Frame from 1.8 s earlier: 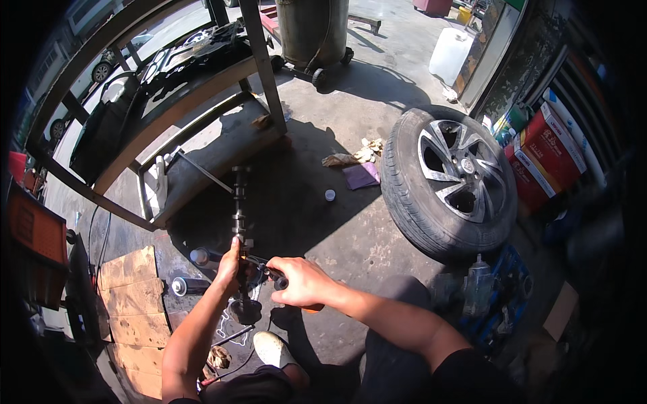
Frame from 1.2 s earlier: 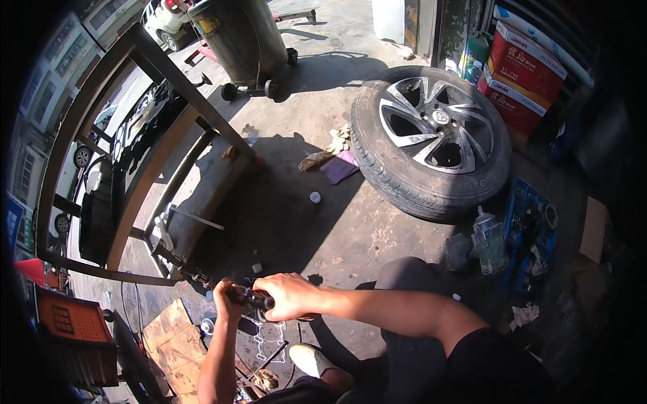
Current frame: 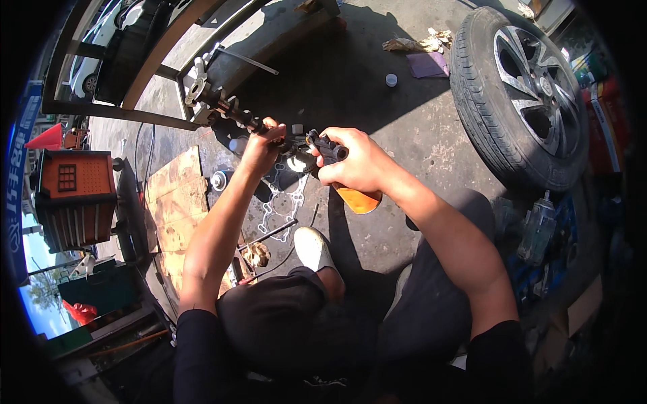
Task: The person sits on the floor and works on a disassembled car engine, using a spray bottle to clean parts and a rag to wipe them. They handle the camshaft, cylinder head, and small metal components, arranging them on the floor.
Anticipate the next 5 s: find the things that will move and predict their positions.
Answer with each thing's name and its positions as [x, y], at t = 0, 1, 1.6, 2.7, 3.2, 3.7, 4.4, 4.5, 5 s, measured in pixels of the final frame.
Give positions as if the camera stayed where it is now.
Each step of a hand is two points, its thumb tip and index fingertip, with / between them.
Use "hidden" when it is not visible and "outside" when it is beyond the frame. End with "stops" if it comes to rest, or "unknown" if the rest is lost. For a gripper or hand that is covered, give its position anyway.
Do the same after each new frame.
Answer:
steel camshaft with sprocket: [255, 125] [258, 123] [262, 120] [245, 133] [244, 137] [240, 135] [236, 133] [236, 133] [235, 139]
orange pump oil can: [349, 184] [335, 183] [328, 178] [322, 184] [320, 185] [322, 182] [317, 188] stops
left hand: [282, 126]/[272, 133] [278, 112]/[268, 117] [263, 102]/[260, 101] [254, 115]/[248, 117] [255, 116]/[253, 120] [259, 122]/[261, 120] [249, 118]/[238, 118] [249, 123]/[237, 118] [231, 141]/[226, 116]
right hand: [326, 175]/[324, 159] [310, 171]/[306, 150] [301, 166]/[299, 142] [294, 171]/[289, 153] [293, 169]/[292, 152] [294, 166]/[289, 144] [284, 170]/[284, 152] stops

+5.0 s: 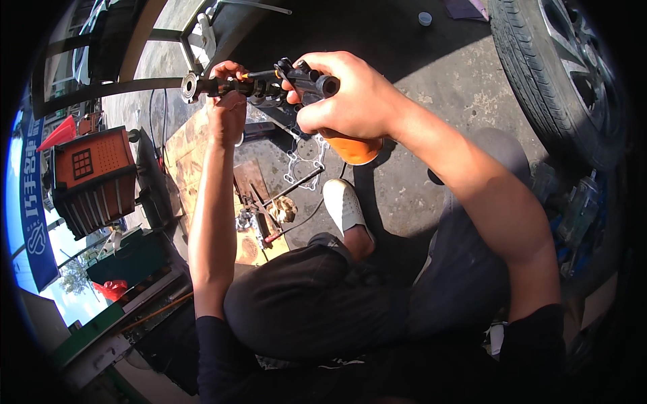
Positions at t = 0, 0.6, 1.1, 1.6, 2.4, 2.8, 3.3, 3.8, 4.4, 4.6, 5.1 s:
steel camshaft with sprocket: [246, 89] [235, 92] [236, 87] [241, 87] [245, 97] [239, 106] [241, 104] [263, 87] [267, 88] [211, 116] [151, 226]
orange pump oil can: [347, 136] [328, 147] [329, 142] [347, 144] [350, 152] [344, 154] [352, 140] [391, 80] [429, 101] [421, 82] [419, 84]
left hand: [240, 92]/[233, 65] [235, 68]/[222, 74] [239, 79]/[223, 74] [244, 81]/[226, 62] [242, 106]/[232, 72] [237, 119]/[233, 91] [226, 124]/[227, 85] [249, 95]/[239, 85] [240, 61]/[242, 77] [168, 84]/[177, 111] [81, 270]/[86, 271]
right hand: [307, 117]/[301, 94] [291, 130]/[284, 102] [293, 127]/[286, 96] [316, 129]/[301, 95] [306, 135]/[292, 106] [304, 139]/[289, 114] [317, 128]/[312, 108] [379, 87]/[381, 58] [432, 102]/[424, 89] [422, 81]/[422, 65] [228, 124]/[217, 153]

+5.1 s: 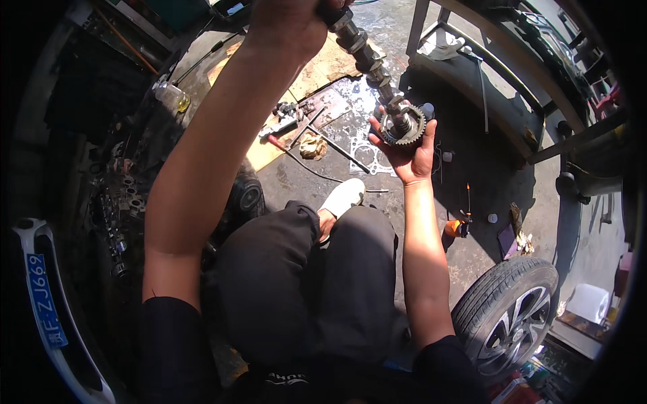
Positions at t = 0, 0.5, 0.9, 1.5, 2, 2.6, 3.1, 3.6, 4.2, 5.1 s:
steel camshaft with sprocket: [362, 53] [150, 163] [97, 215] [87, 247] [102, 223] [110, 208] [110, 212] [109, 215] [108, 215] [103, 216]
left hand: outside [79, 28]/[83, 35] [37, 162]/[42, 167] [72, 179]/[77, 183] [102, 165]/[103, 173] [114, 157]/[119, 160] [114, 167]/[117, 171] [108, 168]/[112, 170] [102, 170]/[110, 168] [99, 170]/[109, 167]
right hand: [437, 120]/[402, 103] [260, 149]/[213, 179] [202, 188]/[180, 207] [127, 264]/[130, 267] [117, 244]/[132, 247] [114, 236]/[127, 242] [121, 236]/[133, 246] [119, 241]/[136, 244] [127, 254]/[154, 241] [125, 251]/[148, 258]

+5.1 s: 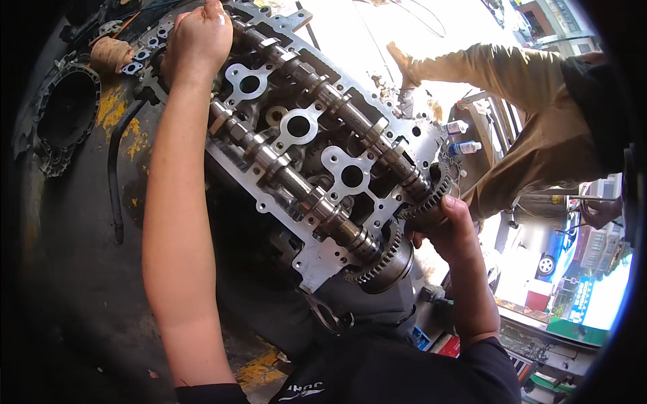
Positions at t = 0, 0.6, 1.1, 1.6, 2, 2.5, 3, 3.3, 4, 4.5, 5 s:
steel camshaft with sprocket: [332, 99] [348, 114] [351, 115] [361, 108] stops
aluminium camshaft bearing cap: hidden hidden hidden hidden hidden [368, 100] [379, 112] [403, 136] [446, 186] [458, 210] [447, 210]
crumpled stained rag: hidden hidden hidden hidden [401, 133] [401, 133] [401, 133] [398, 134] [392, 134] [444, 193] [434, 192]
left hand: outside/[205, 12] [206, 8]/[201, 10] [211, 12]/[200, 11] [192, 9]/[189, 7] [133, 39]/[137, 20] outside [408, 308]/[404, 308] [425, 185]/[425, 175] [400, 134]/[395, 131] [447, 194]/[446, 191] [439, 195]/[438, 198]
right hand: [446, 198]/[408, 211] [458, 182]/[413, 177] [417, 229]/[450, 179] [475, 217]/[483, 193] [437, 172]/[435, 168] [378, 111]/[381, 105] [379, 108]/[381, 98] [399, 150]/[400, 149] [442, 197]/[447, 194] [453, 221]/[458, 215] [446, 224]/[452, 216]

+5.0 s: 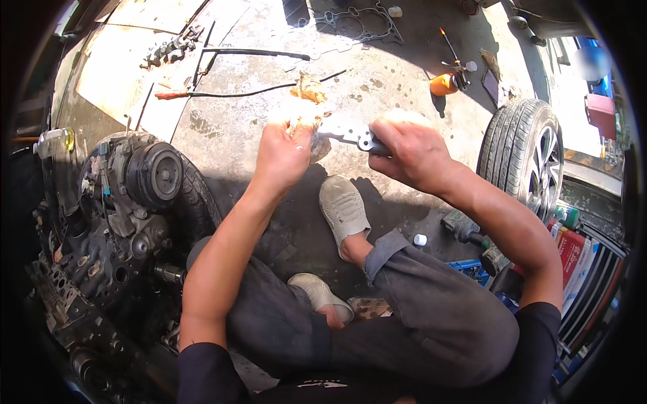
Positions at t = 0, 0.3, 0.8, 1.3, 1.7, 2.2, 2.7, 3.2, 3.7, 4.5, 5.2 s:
orange pump oil can: [445, 84] [445, 84] [445, 84] [445, 84] [445, 84] [445, 84] [426, 94] [334, 200] [329, 194] stops
aluminium camshaft bearing cap: [350, 136] [325, 141] [338, 148] [344, 142] [332, 148] [287, 137] [268, 128] [256, 113] [259, 115] [263, 112] [268, 113]
crumpled stained rag: [308, 113] [289, 143] [290, 140] [267, 140] [268, 137] hidden hidden hidden hidden hidden hidden
left hand: [313, 117]/[321, 120] [270, 127]/[286, 125] [299, 136]/[293, 130] [271, 152]/[270, 130] [299, 139]/[315, 129] [272, 121]/[295, 109] [255, 116]/[276, 105] [249, 105]/[267, 93] [248, 103]/[270, 91] [246, 102]/[270, 91] [252, 108]/[276, 101]
right hand: [375, 157]/[378, 134] [359, 164]/[356, 142] [365, 168]/[364, 147] [360, 147]/[355, 152] [345, 130]/[320, 149] [447, 111]/[468, 104] [429, 80]/[436, 76] [351, 186]/[323, 144] [333, 187]/[316, 141] [344, 184]/[316, 147] [345, 183]/[312, 146]

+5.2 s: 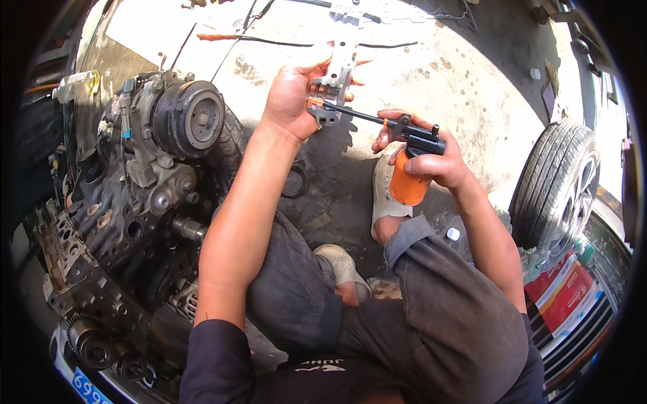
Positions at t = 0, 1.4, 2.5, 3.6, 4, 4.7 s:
orange pump oil can: [411, 172] [425, 166] [447, 146] [453, 152] [455, 151] [451, 110]
aluminium camshaft bearing cap: [339, 69] [330, 82] [353, 88] [349, 91] [353, 90] [335, 68]
left hand: [319, 59]/[347, 58] [320, 65]/[346, 67] [341, 74]/[363, 81] [338, 74]/[358, 82] [345, 74]/[366, 84] [318, 62]/[344, 70]
right hand: [415, 164]/[383, 115] [412, 164]/[389, 117] [425, 132]/[425, 102] [449, 137]/[425, 104] [454, 137]/[423, 105] [425, 110]/[438, 74]

